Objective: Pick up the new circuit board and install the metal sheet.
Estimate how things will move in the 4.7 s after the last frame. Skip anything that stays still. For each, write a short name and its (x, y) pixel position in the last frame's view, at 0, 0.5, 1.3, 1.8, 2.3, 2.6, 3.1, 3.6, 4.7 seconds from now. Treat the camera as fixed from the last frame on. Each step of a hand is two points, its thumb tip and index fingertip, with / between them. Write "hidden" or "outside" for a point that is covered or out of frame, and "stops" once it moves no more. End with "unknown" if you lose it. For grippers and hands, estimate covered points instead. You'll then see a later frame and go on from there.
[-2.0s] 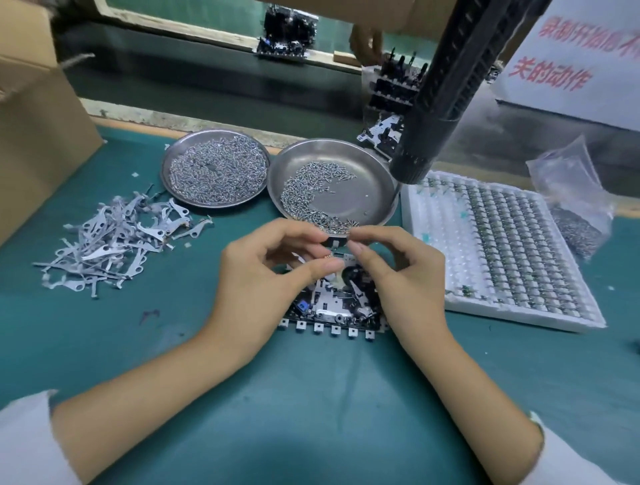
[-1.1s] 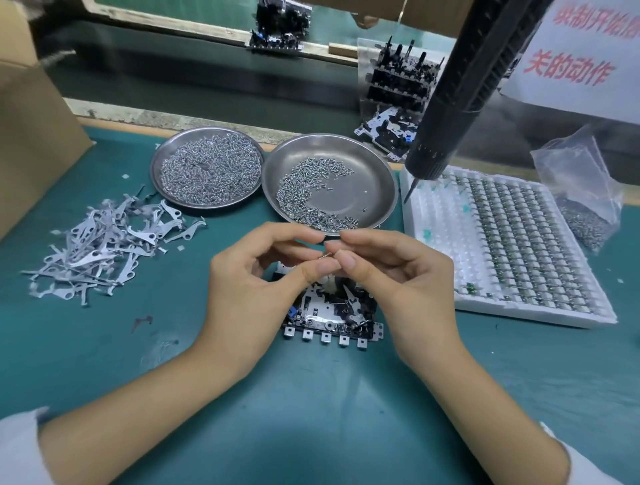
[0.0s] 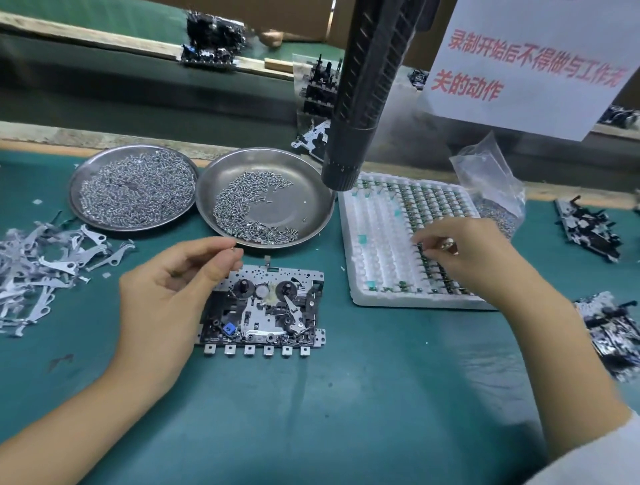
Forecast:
black and silver circuit board mechanism: (264, 310) (264, 310) (264, 310) (264, 310) (264, 310) (264, 310) (252, 311) (245, 316) (246, 317)
small silver and green component: (447, 244) (431, 234) (270, 272) (271, 270) (268, 281) (268, 289) (268, 322) (264, 330) (274, 328)
left hand: (232, 255)/(237, 241) (245, 263)/(243, 244) (263, 277)/(263, 260) (265, 282)/(268, 262) (272, 288)/(263, 258) (279, 328)/(270, 252) (283, 362)/(272, 250) (269, 353)/(267, 285) (277, 339)/(280, 315)
right hand: (431, 248)/(409, 237) (438, 238)/(421, 228) (273, 289)/(272, 260) (280, 282)/(277, 268) (275, 292)/(266, 270) (274, 295)/(266, 277) (274, 324)/(268, 317) (268, 330)/(262, 324) (319, 76)/(389, 33)

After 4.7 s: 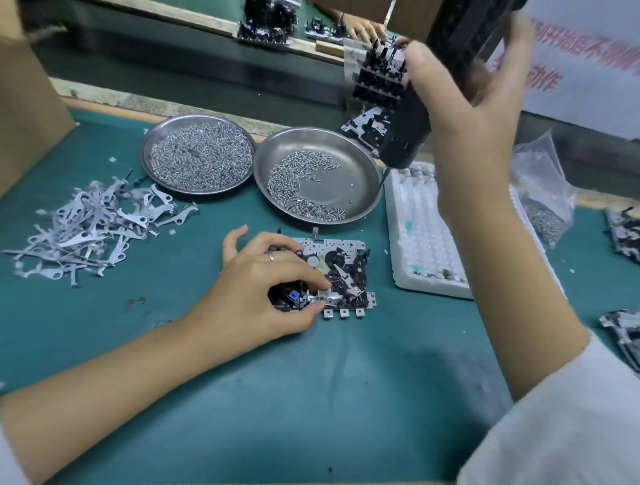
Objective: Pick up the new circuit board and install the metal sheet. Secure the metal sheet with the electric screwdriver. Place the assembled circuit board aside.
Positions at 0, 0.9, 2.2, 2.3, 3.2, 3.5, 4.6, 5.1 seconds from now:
black and silver circuit board mechanism: (325, 277) (325, 277) (325, 277) (325, 277) (325, 277) (332, 276) (327, 274) (443, 382)
black electric screwdriver: (445, 75) (438, 148) (451, 157) (452, 157) (481, 5) stops
left hand: (327, 306)/(330, 286) (328, 306)/(325, 290) (327, 307)/(325, 292) (330, 306)/(331, 287) (327, 306)/(329, 287) (323, 301)/(322, 296) (236, 216)/(257, 211) (242, 209)/(262, 205)
right hand: (408, 53)/(478, 16) (385, 155)/(392, 162) unknown

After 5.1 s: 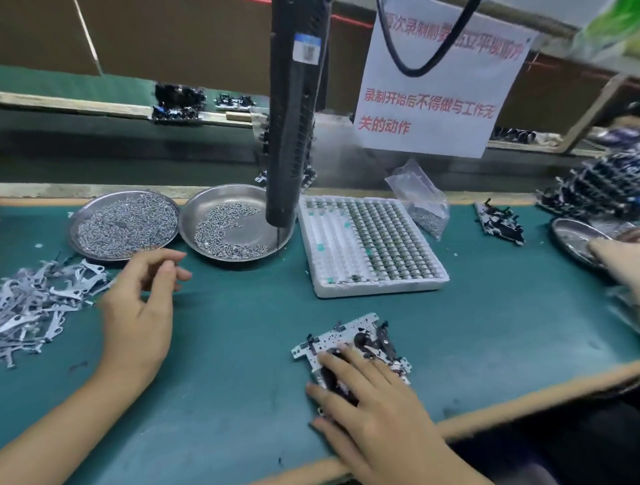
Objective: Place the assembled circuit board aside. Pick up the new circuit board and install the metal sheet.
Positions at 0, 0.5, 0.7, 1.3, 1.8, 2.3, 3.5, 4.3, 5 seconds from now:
black and silver circuit board mechanism: (352, 358) (529, 290) (529, 290) (529, 290) (529, 290) hidden hidden hidden hidden
black and silver circuit board mechanism: (303, 178) (303, 178) (303, 178) (275, 148) (243, 113) (238, 330) (231, 290) stops
thin metal sheet lever: hidden hidden hidden hidden hidden hidden (243, 285) (239, 298) (239, 309)
left hand: (168, 262)/(184, 256) (207, 265)/(216, 252) (220, 215)/(229, 203) unknown
right hand: (320, 413)/(323, 394) (349, 324)/(338, 308) (275, 280)/(262, 256) (276, 266)/(264, 231) (283, 256)/(277, 226) (259, 298)/(250, 271) (253, 280)/(239, 267) (252, 299)/(242, 291) (257, 302)/(255, 302)

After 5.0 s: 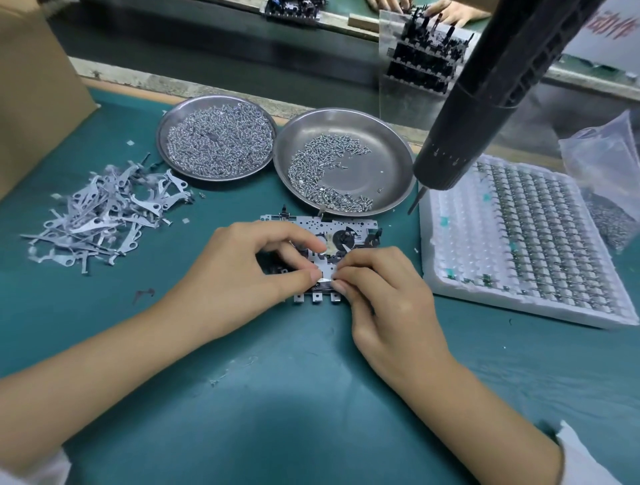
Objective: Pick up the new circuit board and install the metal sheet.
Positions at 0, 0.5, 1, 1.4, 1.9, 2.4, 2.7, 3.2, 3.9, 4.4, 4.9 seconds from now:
left hand: (322, 275)/(332, 252) (325, 276)/(333, 250) (294, 201)/(298, 189) (229, 154)/(237, 151) (245, 163)/(245, 158) (285, 196)/(286, 183) (302, 208)/(299, 181) (318, 220)/(311, 187) (316, 224)/(313, 197) (316, 223)/(314, 194) (322, 227)/(314, 200)
right hand: (347, 275)/(344, 274) (351, 265)/(345, 265) (371, 243)/(362, 250) (367, 245)/(357, 250) (366, 235)/(357, 234) (359, 196)/(345, 194) (362, 181)/(351, 171) (352, 186)/(346, 173) (346, 189)/(337, 177) (340, 180)/(332, 166) (330, 211)/(333, 198)

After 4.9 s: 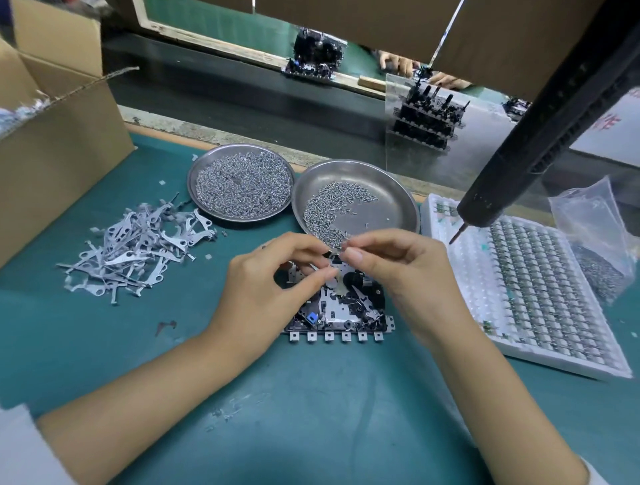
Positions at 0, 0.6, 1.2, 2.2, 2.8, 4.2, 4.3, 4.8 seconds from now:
small silver and green component: hidden hidden hidden (520, 319) (513, 309) (355, 280) (354, 280) (345, 300)
left hand: (337, 271)/(332, 248) (334, 274)/(334, 243) (339, 278)/(338, 246) (328, 262)/(331, 243) (341, 274)/(348, 255) (356, 290)/(358, 276) (355, 289)/(355, 271) (345, 299)/(348, 265)
right hand: (346, 258)/(349, 247) (338, 270)/(340, 258) (336, 273)/(340, 259) (524, 331)/(504, 310) (512, 309)/(499, 305) (355, 288)/(354, 267) (355, 288)/(353, 266) (349, 312)/(342, 295)

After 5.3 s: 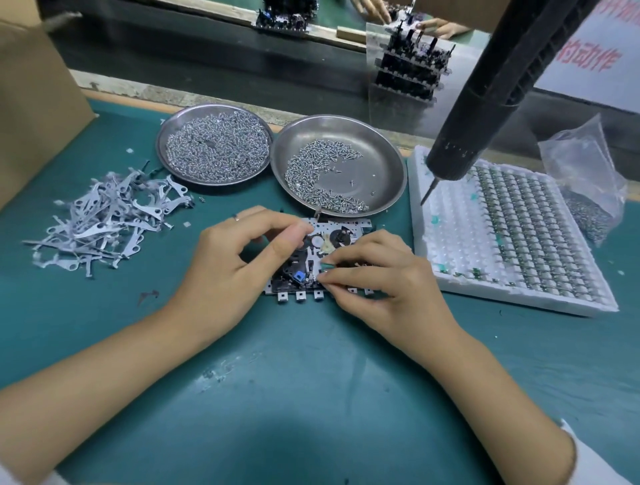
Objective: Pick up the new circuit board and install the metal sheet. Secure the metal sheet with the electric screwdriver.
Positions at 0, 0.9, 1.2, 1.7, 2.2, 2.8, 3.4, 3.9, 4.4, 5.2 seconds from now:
black and silver circuit board mechanism: (320, 260) (320, 260) (320, 260) (320, 260) (320, 260) (320, 260) (320, 260) (320, 260) (339, 296) outside
black electric screwdriver: (498, 85) (498, 85) outside (497, 56) (472, 94) (463, 104) (474, 101) (499, 6) stops
left hand: (306, 230)/(316, 229) (334, 284)/(333, 267) (338, 283)/(341, 267) (331, 286)/(332, 266) (328, 288)/(330, 265) (327, 286)/(326, 269) (329, 286)/(335, 266) (322, 257)/(331, 232) (262, 199)/(285, 189) (312, 197)/(328, 180)
right hand: (326, 281)/(319, 274) (410, 187)/(429, 139) (429, 4)/outside (377, 113)/(419, 106) (373, 123)/(413, 118) (362, 131)/(402, 126) (381, 127)/(420, 114) (425, 215)/(444, 185) (292, 355)/(301, 343) (409, 299)/(393, 270)

